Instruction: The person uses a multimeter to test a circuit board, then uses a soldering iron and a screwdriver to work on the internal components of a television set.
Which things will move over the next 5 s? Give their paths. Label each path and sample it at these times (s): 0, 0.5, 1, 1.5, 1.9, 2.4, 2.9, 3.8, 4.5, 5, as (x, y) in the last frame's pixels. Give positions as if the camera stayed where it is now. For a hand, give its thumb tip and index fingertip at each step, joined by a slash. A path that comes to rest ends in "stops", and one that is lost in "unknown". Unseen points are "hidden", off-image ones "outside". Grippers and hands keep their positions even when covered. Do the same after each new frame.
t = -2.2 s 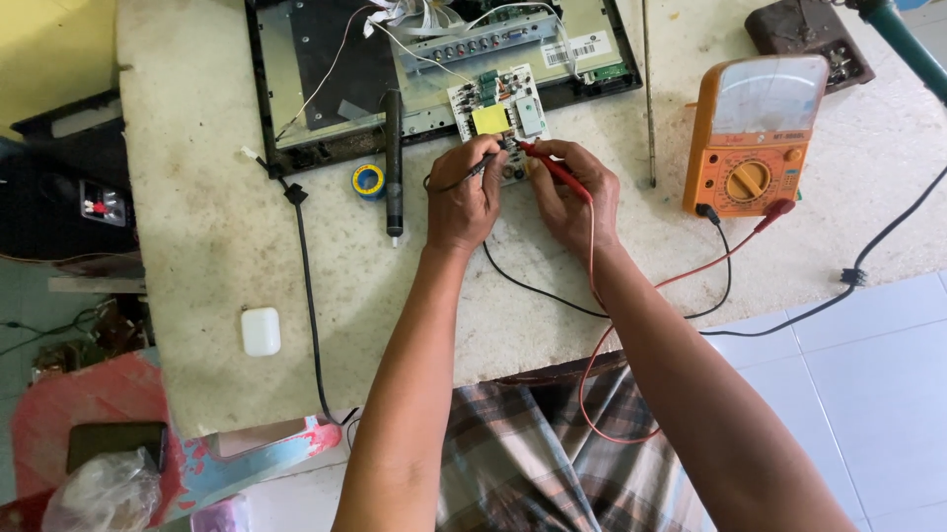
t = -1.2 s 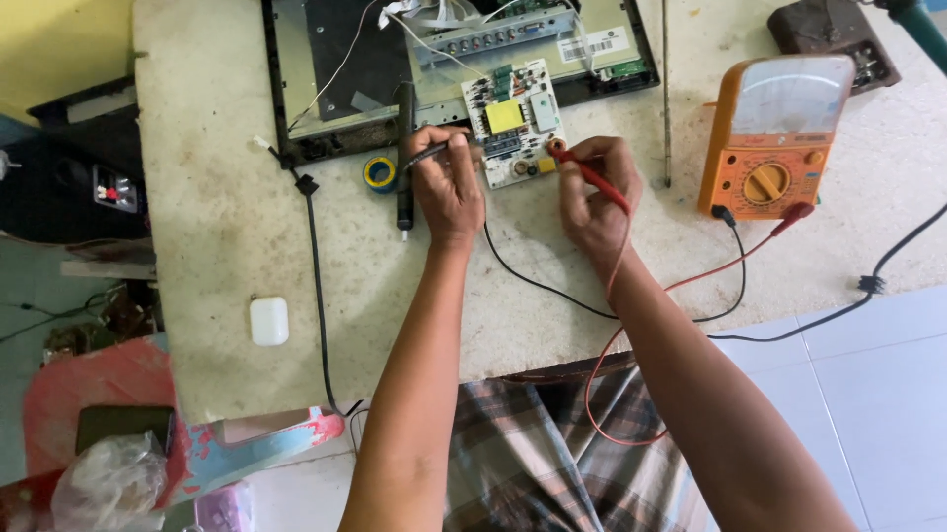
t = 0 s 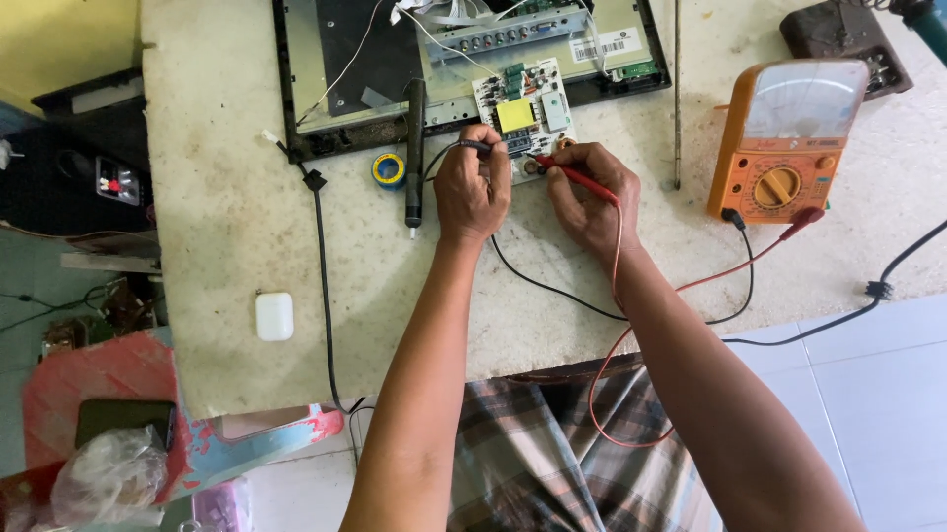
red multimeter probe: (577, 177) (578, 178) (579, 177) (579, 178) (580, 178) (580, 177) (580, 177) (580, 178) (596, 171) (575, 184)
left hand: (500, 144)/(497, 144) (503, 140)/(502, 140) (499, 137)/(504, 145) (500, 137)/(502, 144) (501, 136)/(504, 145) (498, 136)/(502, 144) (501, 136)/(503, 145) (500, 137)/(502, 144) (489, 135)/(490, 137) (481, 134)/(478, 132)
right hand: (553, 171)/(557, 162) (554, 169)/(555, 158) (554, 171)/(558, 159) (554, 171)/(557, 160) (554, 171)/(557, 161) (555, 170)/(557, 160) (554, 171)/(557, 160) (554, 172)/(557, 160) (577, 151)/(570, 137) (552, 153)/(588, 133)

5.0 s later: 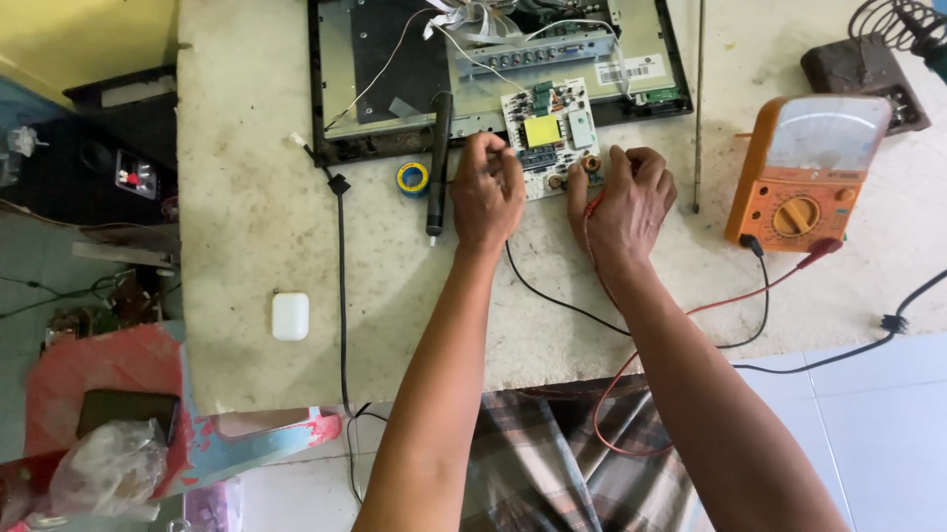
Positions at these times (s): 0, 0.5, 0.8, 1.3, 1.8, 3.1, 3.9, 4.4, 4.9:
red multimeter probe: (595, 202) (604, 194) (603, 195) (602, 197) (605, 196) (588, 240) (590, 238) (599, 230) (593, 236)
black multimeter probe: (494, 160) (496, 187) (494, 189) (493, 189) (495, 187) (519, 249) (521, 245) (518, 243) (513, 252)
white power supply board with yellow transformer: (552, 137) (557, 129) (556, 131) (556, 129) (557, 129) (540, 186) stops
left hand: (507, 150)/(503, 147) (511, 156)/(504, 161) (508, 154)/(501, 161) (510, 155)/(502, 162) (508, 155)/(504, 161) (526, 242)/(511, 214) (524, 233)/(508, 216) (523, 233)/(509, 216) (518, 240)/(511, 232)
right hand: (575, 171)/(611, 154) (571, 175)/(602, 155) (566, 174)/(603, 158) (567, 175)/(602, 157) (569, 173)/(603, 160) (552, 246)/(584, 207) (555, 245)/(583, 208) (607, 241)/(598, 205) (620, 235)/(604, 208)

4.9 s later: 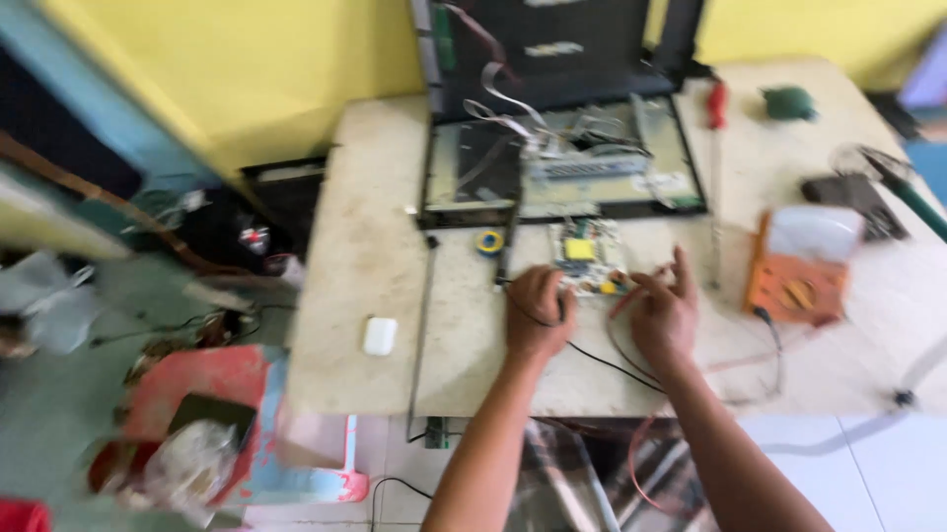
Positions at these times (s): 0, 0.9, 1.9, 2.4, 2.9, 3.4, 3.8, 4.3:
black multimeter probe: (561, 306) (561, 302) (541, 284) (524, 335) stops
long red-handled screwdriver: (716, 174) (713, 148) (716, 147) (663, 68) (474, 181) (486, 141) (682, 127) (706, 137)
left hand: (568, 287)/(563, 281) (566, 265)/(560, 270) (543, 255)/(547, 267) (496, 228)/(503, 226) (431, 91)/(434, 85) (454, 120)/(458, 128) (485, 182)/(486, 188) (490, 196)/(493, 201)
right hand: (650, 299)/(637, 276) (686, 204)/(696, 183) (724, 177)/(727, 177) (613, 117)/(625, 105) (475, 156)/(474, 139) (520, 236)/(507, 243) (679, 200)/(669, 218) (718, 191)/(725, 182)

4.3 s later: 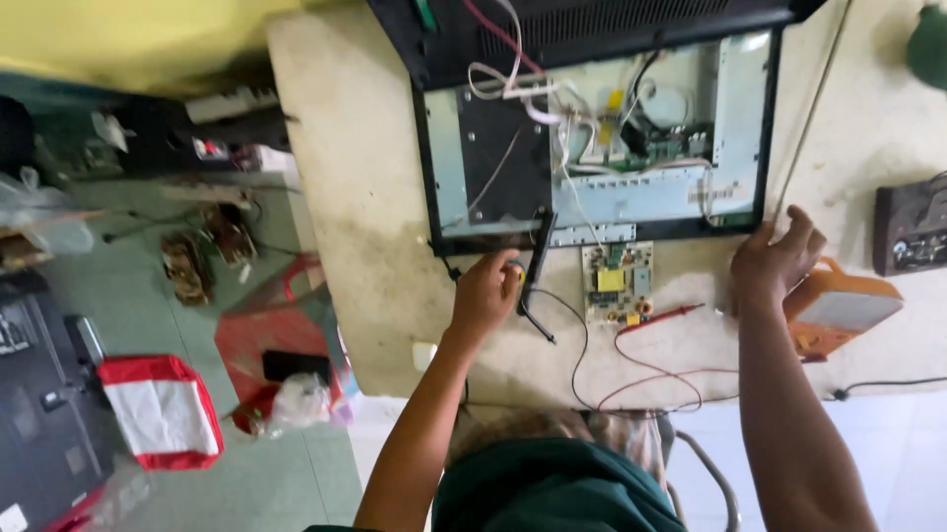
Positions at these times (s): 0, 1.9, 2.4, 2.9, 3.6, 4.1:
long red-handled screwdriver: (789, 177) (767, 206) stops
narrow green circuit board: hidden hidden hidden hidden (543, 270) (475, 149)
left hand: (516, 268)/(518, 256) (562, 326)/(568, 317) (553, 352)/(559, 343) (565, 349)/(565, 335) (525, 280)/(510, 260) (464, 158)/(448, 145)

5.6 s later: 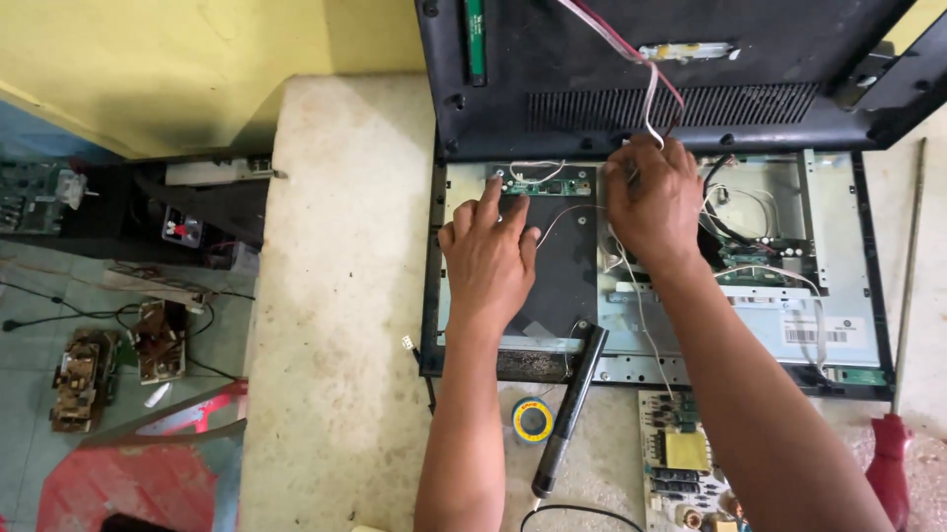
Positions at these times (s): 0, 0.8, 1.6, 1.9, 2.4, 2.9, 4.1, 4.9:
left hand: (533, 233)/(523, 203) (539, 234)/(516, 192) (529, 228)/(527, 214) (516, 227)/(514, 194) (519, 228)/(516, 187) (524, 231)/(522, 189) (523, 230)/(513, 183) (511, 228)/(501, 198)
right hand: (613, 170)/(619, 162) (597, 180)/(600, 170) (610, 172)/(606, 168) (592, 185)/(588, 163) (603, 175)/(601, 166) (612, 167)/(605, 162) (602, 182)/(592, 151) (587, 195)/(581, 165)

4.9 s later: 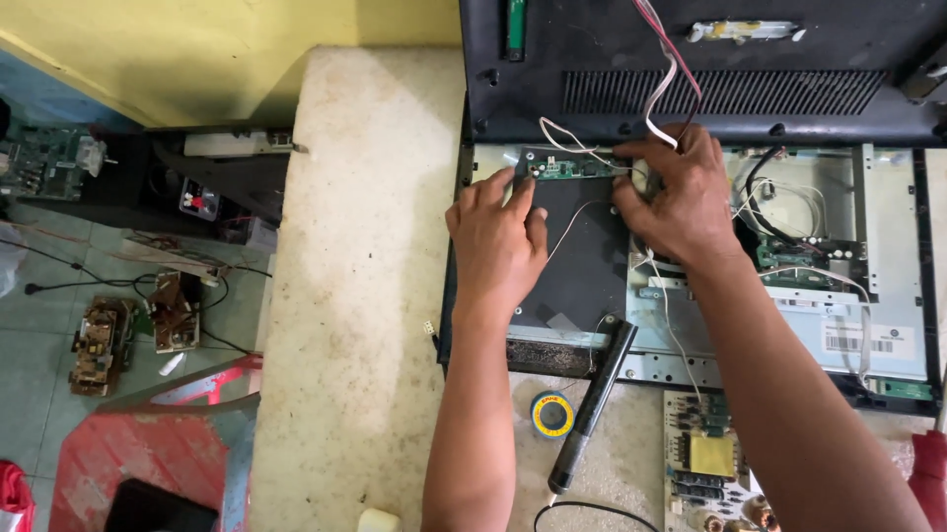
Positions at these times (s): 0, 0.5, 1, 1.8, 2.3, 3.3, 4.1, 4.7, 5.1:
left hand: (539, 215)/(531, 183) (542, 218)/(539, 184) (543, 217)/(538, 181) (537, 221)/(533, 183) (782, 373)/(782, 316) (676, 477)/(675, 438) (660, 477)/(658, 441) stops
right hand: (622, 184)/(619, 152) (620, 181)/(622, 152) (620, 179)/(625, 152) (779, 293)/(776, 265) outside outside outside outside outside

